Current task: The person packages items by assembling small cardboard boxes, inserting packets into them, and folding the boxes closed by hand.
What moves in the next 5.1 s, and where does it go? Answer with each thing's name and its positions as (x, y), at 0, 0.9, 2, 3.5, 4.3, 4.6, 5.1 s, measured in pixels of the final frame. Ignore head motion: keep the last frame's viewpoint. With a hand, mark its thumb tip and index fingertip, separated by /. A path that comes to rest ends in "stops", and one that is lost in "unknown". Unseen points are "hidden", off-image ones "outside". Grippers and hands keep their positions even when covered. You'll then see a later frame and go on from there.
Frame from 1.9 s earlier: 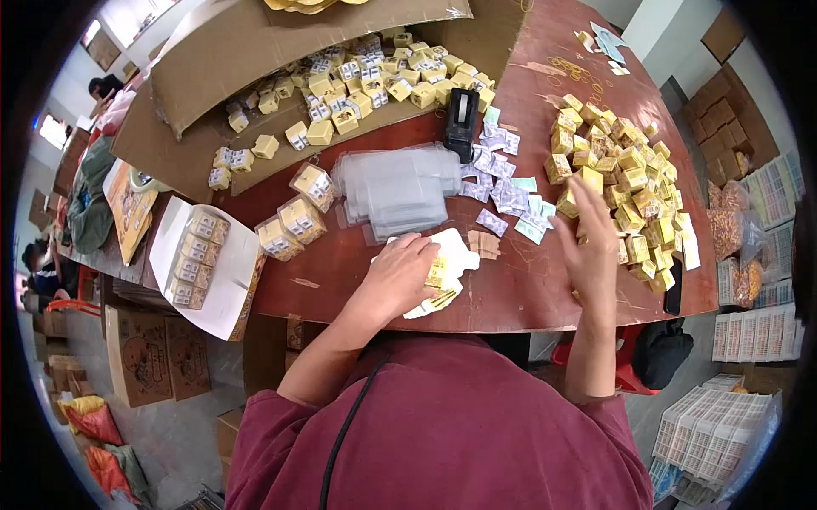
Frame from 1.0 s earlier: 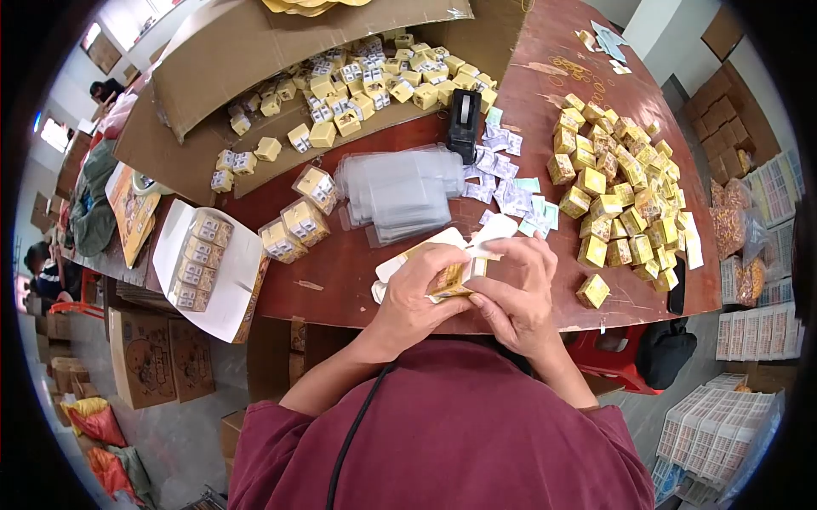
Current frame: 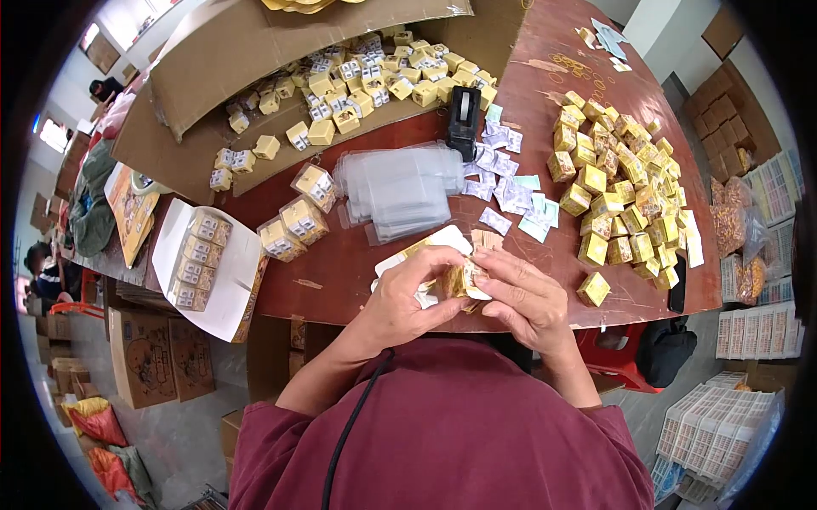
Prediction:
small yellow cardboard box: (461, 282) (460, 289) (450, 257) (469, 279) (465, 285) (470, 284) (478, 268)
small yellow cardboard box: (419, 250) (419, 250) (419, 250) (419, 250) (419, 250) (419, 250) (438, 252)
small purple packet: (494, 222) (494, 222) (500, 238) hidden hidden hidden hidden
left hand: (466, 304)/(463, 265) (466, 299)/(465, 266) (456, 286)/(448, 239) (470, 308)/(469, 263) (473, 305)/(473, 264) (468, 291)/(461, 252) (444, 272)/(425, 235)
right hand: (479, 304)/(477, 277) (477, 291)/(475, 273) (515, 243)/(513, 234) (482, 303)/(483, 276) (484, 291)/(481, 274) (487, 292)/(488, 269) (474, 289)/(484, 246)

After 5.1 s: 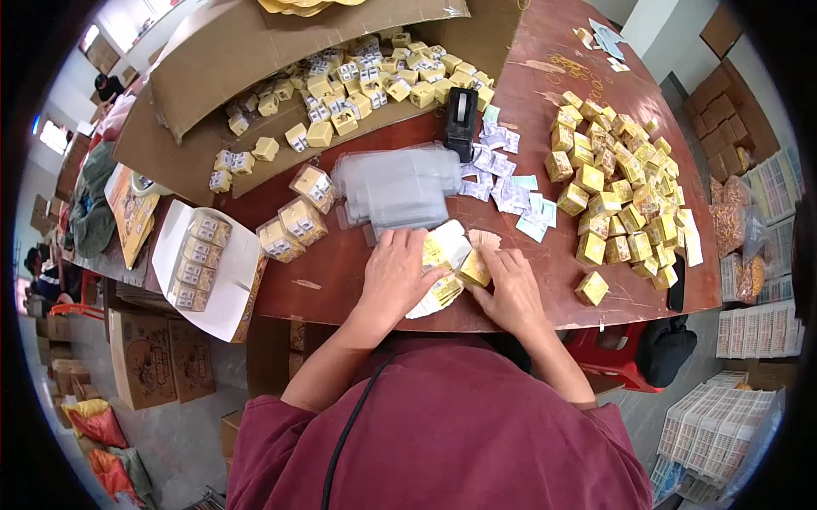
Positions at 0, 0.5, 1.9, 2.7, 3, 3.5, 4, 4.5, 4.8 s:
small yellow cardboard box: (434, 251) (433, 241) (458, 278) (450, 280) (452, 280) (446, 280) (429, 250) (448, 259) (436, 263)
small pale green packet: (531, 228) (531, 228) (531, 228) (531, 228) (531, 228) (531, 228) (526, 223) (462, 247) hidden
left hand: (442, 272)/(422, 235) (443, 267)/(423, 216) (469, 304)/(452, 259) (468, 305)/(450, 263) (472, 305)/(446, 254) (460, 297)/(449, 252) (419, 252)/(425, 239) (457, 281)/(448, 238) (450, 277)/(447, 237)
right hand: (471, 289)/(481, 246) (536, 243)/(557, 207) (475, 290)/(477, 266) (470, 298)/(469, 274) (473, 286)/(468, 266) (466, 303)/(461, 283) (534, 217)/(538, 216) (477, 257)/(481, 247) (467, 267)/(466, 253)

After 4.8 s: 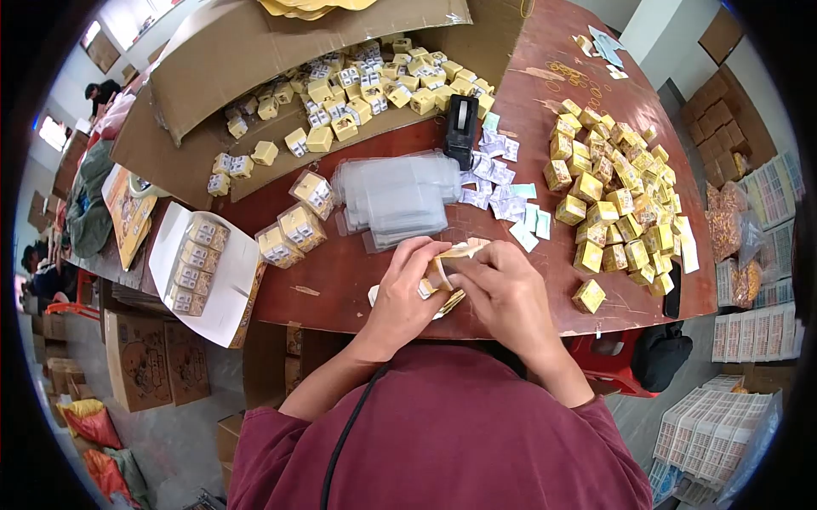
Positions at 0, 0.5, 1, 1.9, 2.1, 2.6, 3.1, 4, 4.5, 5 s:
small yellow cardboard box: (438, 273) (463, 282) (461, 286) (456, 293) (459, 288) hidden hidden hidden hidden hidden
small yellow cardboard box: hidden hidden hidden hidden hidden (444, 272) (427, 262) (456, 288) (450, 288) (456, 290)
left hand: (450, 286)/(447, 247) (460, 315)/(455, 268) (466, 314)/(459, 268) (469, 313)/(466, 275) (466, 301)/(456, 259) (456, 299)/(437, 251) (436, 284)/(414, 233) (463, 315)/(455, 271) (460, 310)/(445, 259) (464, 309)/(446, 252)
right hand: (468, 276)/(467, 263) (473, 307)/(475, 285) (474, 308)/(476, 284) (476, 303)/(474, 287) (467, 313)/(467, 273) (609, 198)/(647, 159) (491, 269)/(499, 237) (467, 303)/(476, 277) (470, 310)/(468, 286) (477, 293)/(472, 279)

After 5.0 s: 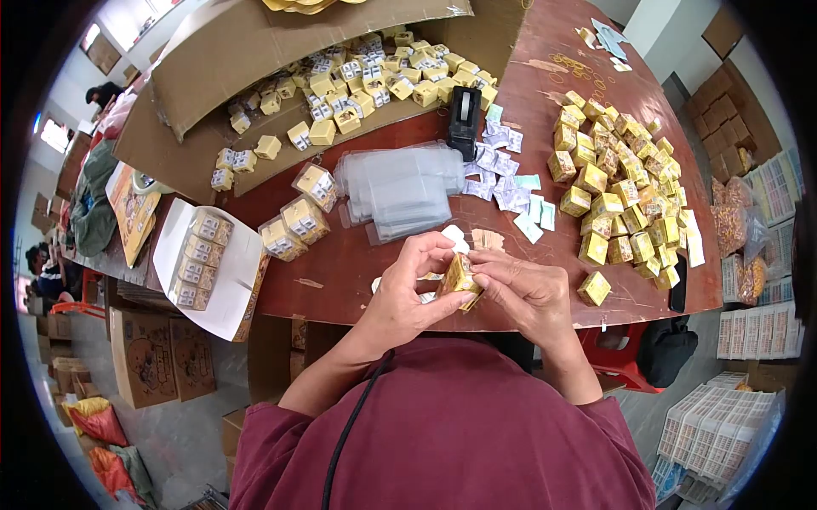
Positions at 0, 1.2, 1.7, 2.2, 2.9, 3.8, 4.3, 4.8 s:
small yellow cardboard box: (460, 280) (442, 254) (472, 275) (477, 272) (482, 292) (469, 281) (467, 284) (543, 237)
small pale green packet: (529, 228) (533, 248) (492, 256) (475, 272) hidden hidden hidden hidden
left hand: (467, 300)/(449, 242) (445, 279)/(439, 234) (476, 304)/(475, 253) (471, 307)/(467, 255) (476, 316)/(483, 278) (475, 308)/(459, 247) (476, 305)/(454, 249) (440, 259)/(424, 223)
right hand: (480, 283)/(475, 269) (544, 251)/(540, 235) (502, 285)/(492, 270) (504, 304)/(509, 280) (488, 321)/(489, 300) (490, 285)/(486, 268) (486, 286)/(483, 268) (539, 254)/(554, 211)

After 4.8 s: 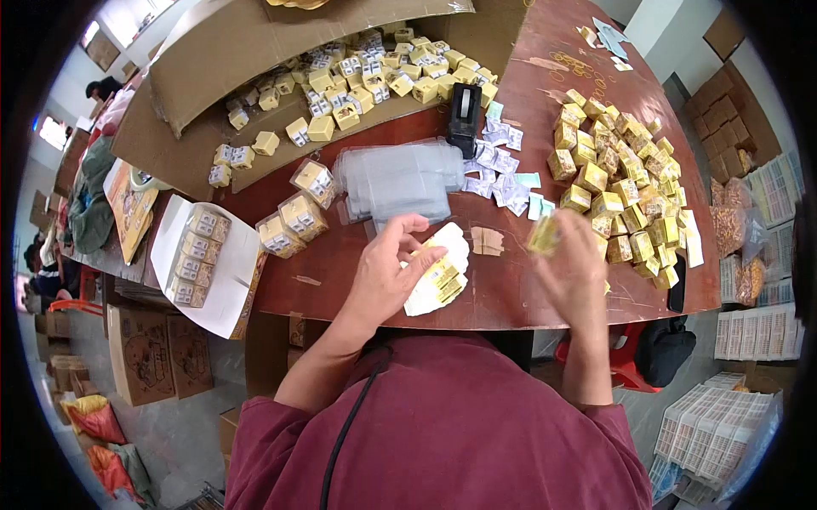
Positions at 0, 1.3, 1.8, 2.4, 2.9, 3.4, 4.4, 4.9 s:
small yellow cardboard box: (544, 236) (623, 300) stops
small yellow cardboard box: (430, 252) (479, 272) (461, 254) (470, 269) (488, 272) (491, 284) (469, 268) (467, 272)
left hand: (439, 257)/(423, 221) (466, 295)/(475, 241) (457, 282)/(446, 242) (468, 297)/(462, 253) (469, 313)/(467, 254) (475, 320)/(476, 287) (467, 298)/(455, 241) (470, 298)/(454, 240)
right hand: (539, 253)/(555, 210) (480, 262)/(489, 254) (499, 270)/(500, 253) (472, 291)/(472, 270) (488, 296)/(491, 265) (483, 312)/(493, 277) (482, 298)/(474, 270) (483, 283)/(479, 259)

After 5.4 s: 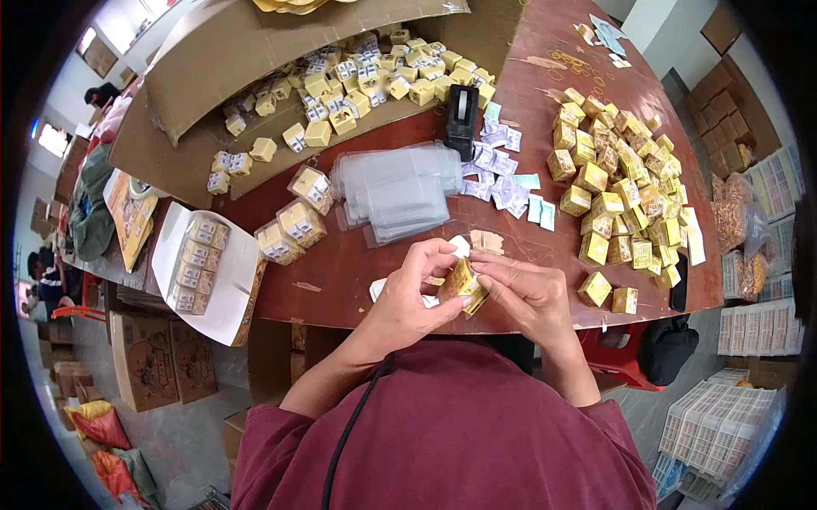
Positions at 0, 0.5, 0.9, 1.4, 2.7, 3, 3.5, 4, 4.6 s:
small yellow cardboard box: (462, 286) (467, 276) (438, 245) (422, 255) (389, 307) (436, 322) (466, 308) (603, 195) hidden
small yellow cardboard box: hidden hidden (439, 287) (439, 287) (439, 287) (439, 287) (439, 287) (439, 287) (437, 256)
small pale green packet: (548, 215) (548, 215) (544, 212) (440, 234) hidden hidden hidden hidden hidden
left hand: (466, 301)/(450, 247) (463, 292)/(457, 235) (430, 268)/(419, 231) (423, 287)/(418, 237) (400, 335)/(388, 275) (444, 345)/(441, 297) (470, 332)/(470, 278) (436, 265)/(412, 222) (440, 293)/(420, 229)
right hand: (485, 281)/(474, 265) (507, 259)/(506, 238) (539, 221)/(551, 212) (469, 256)/(445, 240) (400, 332)/(386, 300) (459, 339)/(453, 319) (487, 318)/(482, 299) (597, 210)/(611, 176) (531, 238)/(540, 211)

